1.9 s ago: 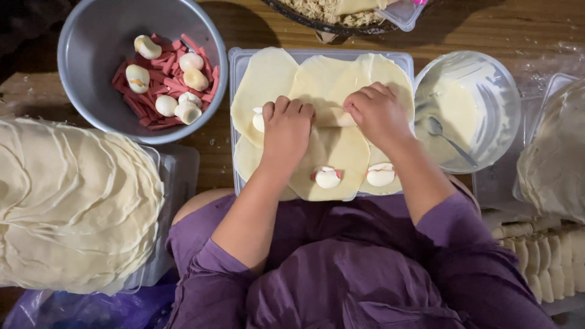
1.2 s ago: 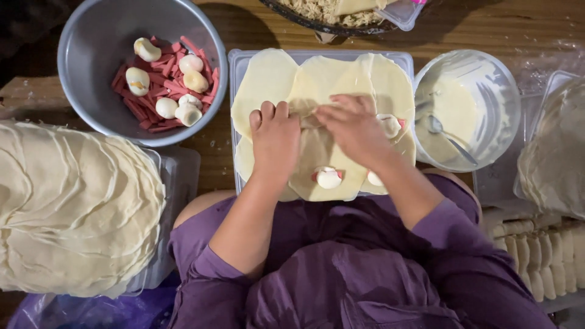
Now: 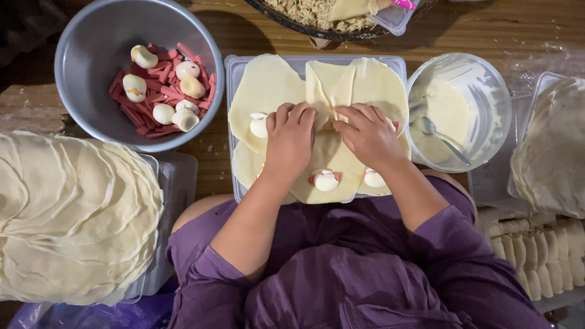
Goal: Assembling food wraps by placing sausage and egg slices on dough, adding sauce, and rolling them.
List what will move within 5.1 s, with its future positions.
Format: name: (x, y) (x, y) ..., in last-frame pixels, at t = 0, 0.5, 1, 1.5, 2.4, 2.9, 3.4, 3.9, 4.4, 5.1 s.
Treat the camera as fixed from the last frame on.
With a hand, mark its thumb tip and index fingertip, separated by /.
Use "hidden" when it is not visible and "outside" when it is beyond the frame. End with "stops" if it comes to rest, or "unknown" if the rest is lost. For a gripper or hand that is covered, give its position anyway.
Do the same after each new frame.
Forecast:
dough wrap with egg and sausage: (329, 101) (328, 99) (330, 94) (329, 90) (332, 127) (330, 130) (333, 114) (342, 127) (390, 239) (410, 277)
left hand: (315, 122)/(316, 114) (319, 124)/(320, 114) (320, 110)/(312, 103) (317, 106)/(316, 88) (317, 140)/(317, 132) (321, 132)/(321, 127) (316, 107)/(315, 105) (347, 142)/(340, 116) (390, 240)/(377, 209) (419, 289)/(405, 259)
right hand: (343, 123)/(338, 125) (333, 124)/(333, 113) (340, 118)/(341, 105) (345, 99)/(337, 86) (344, 140)/(338, 133) (344, 144)/(335, 125) (354, 125)/(348, 105) (361, 183)/(378, 116) (410, 253)/(419, 250) (428, 289)/(428, 257)

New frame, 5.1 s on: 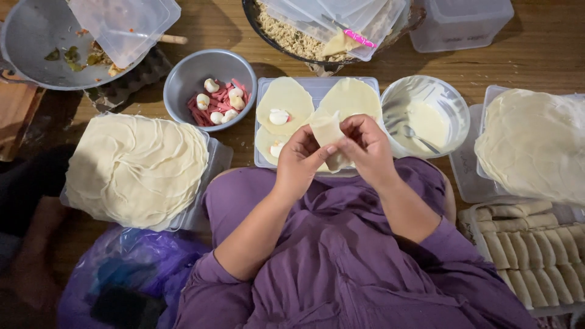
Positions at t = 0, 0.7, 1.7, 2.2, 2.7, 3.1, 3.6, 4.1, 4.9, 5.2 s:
dough wrap with egg and sausage: (330, 140) (338, 153) (321, 152) (343, 144) (479, 178) (541, 240) hidden hidden hidden hidden
dough wrap with egg and sausage: (322, 166) (322, 166) (322, 166) (322, 166) (322, 166) (322, 166) (322, 166) (321, 146) stops
left hand: (336, 147)/(328, 130) (339, 159)/(334, 141) (308, 137)/(318, 130) (349, 156)/(334, 114) (265, 149)/(256, 135) (257, 150)/(257, 145) (262, 142)/(260, 139) (296, 172)/(300, 158) (292, 145)/(288, 141) (289, 142)/(288, 136)
right hand: (337, 140)/(343, 129) (342, 121)/(335, 126) (313, 183)/(314, 123) (344, 155)/(338, 133) (466, 184)/(477, 172) (536, 240)/(536, 236) (484, 230)/(481, 230) (396, 160)/(397, 153) (301, 149)/(299, 144) (303, 151)/(302, 137)

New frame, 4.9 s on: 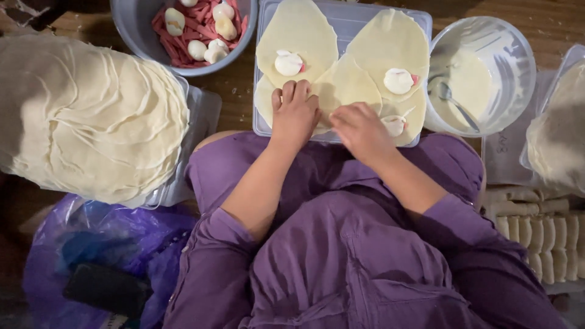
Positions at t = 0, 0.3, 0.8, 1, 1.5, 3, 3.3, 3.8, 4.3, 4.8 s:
dough wrap with egg and sausage: (336, 93) (336, 94) (344, 96) (350, 101) (353, 97) (346, 98) (349, 96) (352, 89) (351, 75) (351, 68)
left hand: (317, 115)/(311, 108) (314, 111)/(314, 103) (315, 115)/(312, 121) (330, 122)/(333, 118) (354, 155)/(359, 124) (339, 124)/(339, 113) (338, 119)/(337, 104) (336, 109)/(338, 93) (345, 80)/(342, 77) (339, 62)/(334, 56)
right hand: (333, 127)/(330, 119) (332, 125)/(333, 104) (336, 125)/(334, 115) (381, 104)/(388, 102) (383, 108)/(388, 107) (349, 125)/(350, 112) (359, 129)/(361, 108) (366, 114)/(363, 100) (362, 93)/(361, 82) (370, 74)/(369, 68)

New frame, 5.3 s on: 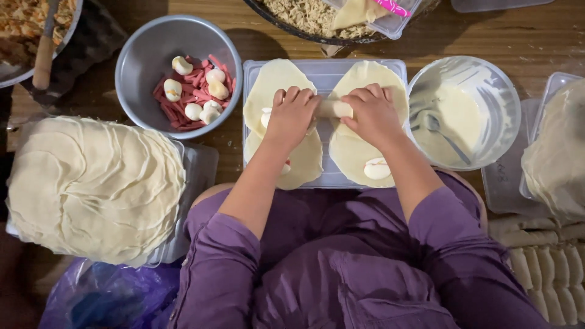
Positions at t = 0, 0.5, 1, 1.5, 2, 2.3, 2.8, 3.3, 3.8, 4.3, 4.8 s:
dough wrap with egg and sausage: (333, 109) (333, 111) (339, 115) (352, 188) (380, 249) (392, 218) (506, 275) (564, 262) (537, 255) hidden hidden
dough wrap with egg and sausage: (274, 88) (274, 88) (274, 88) (274, 88) (274, 88) (274, 88) (274, 88) (274, 88) (274, 88) (274, 88) (276, 116)
left hand: (313, 116)/(317, 103) (294, 137)/(297, 130) (328, 131)/(334, 104) (318, 169)/(353, 152) (312, 230)/(386, 208) (335, 262)/(396, 208) (479, 244)/(496, 231) (391, 214)/(398, 204) (358, 207)/(361, 200) (280, 171)/(279, 165) (248, 156)/(243, 151)
right hand: (345, 122)/(343, 102) (348, 122)/(346, 103) (335, 123)/(339, 101) (360, 249)/(362, 163) (386, 312)/(394, 221) (402, 234)/(409, 195) (509, 286)/(494, 257) (571, 276)/(579, 257) (541, 265)/(534, 249) (535, 270)/(535, 251) (308, 168)/(304, 162)

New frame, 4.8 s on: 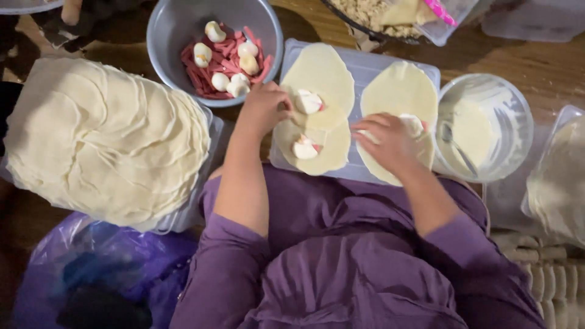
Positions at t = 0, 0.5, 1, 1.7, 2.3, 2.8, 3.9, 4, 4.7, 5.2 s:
dough wrap with egg and sausage: (316, 86) (315, 84) (315, 76) (314, 74) (321, 77) (320, 80) (325, 67) (327, 66) (331, 75) (336, 70)
left hand: (291, 116)/(287, 111) (292, 102)/(289, 100) (288, 84)/(285, 74) (292, 92)/(291, 88) (303, 100)/(307, 90) (303, 105)/(304, 87) (310, 67)/(307, 57) (317, 57)/(313, 49) (315, 85)/(318, 67) (321, 54)/(323, 49)
right hand: (356, 135)/(354, 128) (316, 120)/(319, 117) (313, 94)/(311, 93) (318, 99)/(319, 96) (329, 97)/(327, 93) (314, 105)/(318, 86) (336, 75)/(335, 68) (340, 65)/(338, 58) (338, 88)/(334, 66) (353, 63)/(349, 61)

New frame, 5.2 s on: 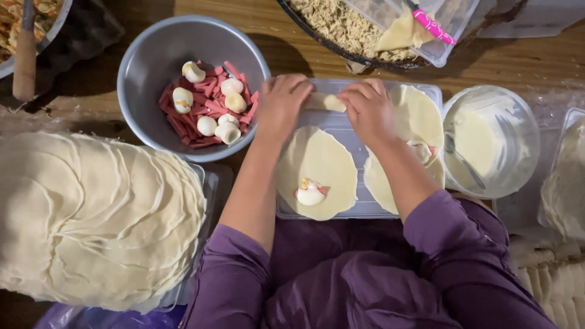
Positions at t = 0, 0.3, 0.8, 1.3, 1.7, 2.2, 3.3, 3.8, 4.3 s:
dough wrap with egg and sausage: (325, 101) (330, 91) (344, 138) (527, 320) outside (553, 279) hidden hidden hidden
dough wrap with egg and sausage: (316, 174) (316, 174) (316, 174) (316, 174) (316, 174) (316, 174) (325, 174) (323, 170) (328, 169)
left hand: (311, 96)/(312, 90) (316, 102)/(318, 83) (298, 111)/(352, 116) (440, 268)/(498, 276) outside/(502, 300) (388, 255)/(382, 233) (307, 212)/(300, 208) (305, 204)/(299, 202) (303, 207)/(302, 206)
right hand: (346, 100)/(341, 98) (342, 100)/(338, 80) (347, 188)/(361, 116) outside/(517, 293) outside (571, 289)/(557, 274) (338, 227)/(339, 224) (337, 197)/(331, 194) (326, 208)/(320, 200)

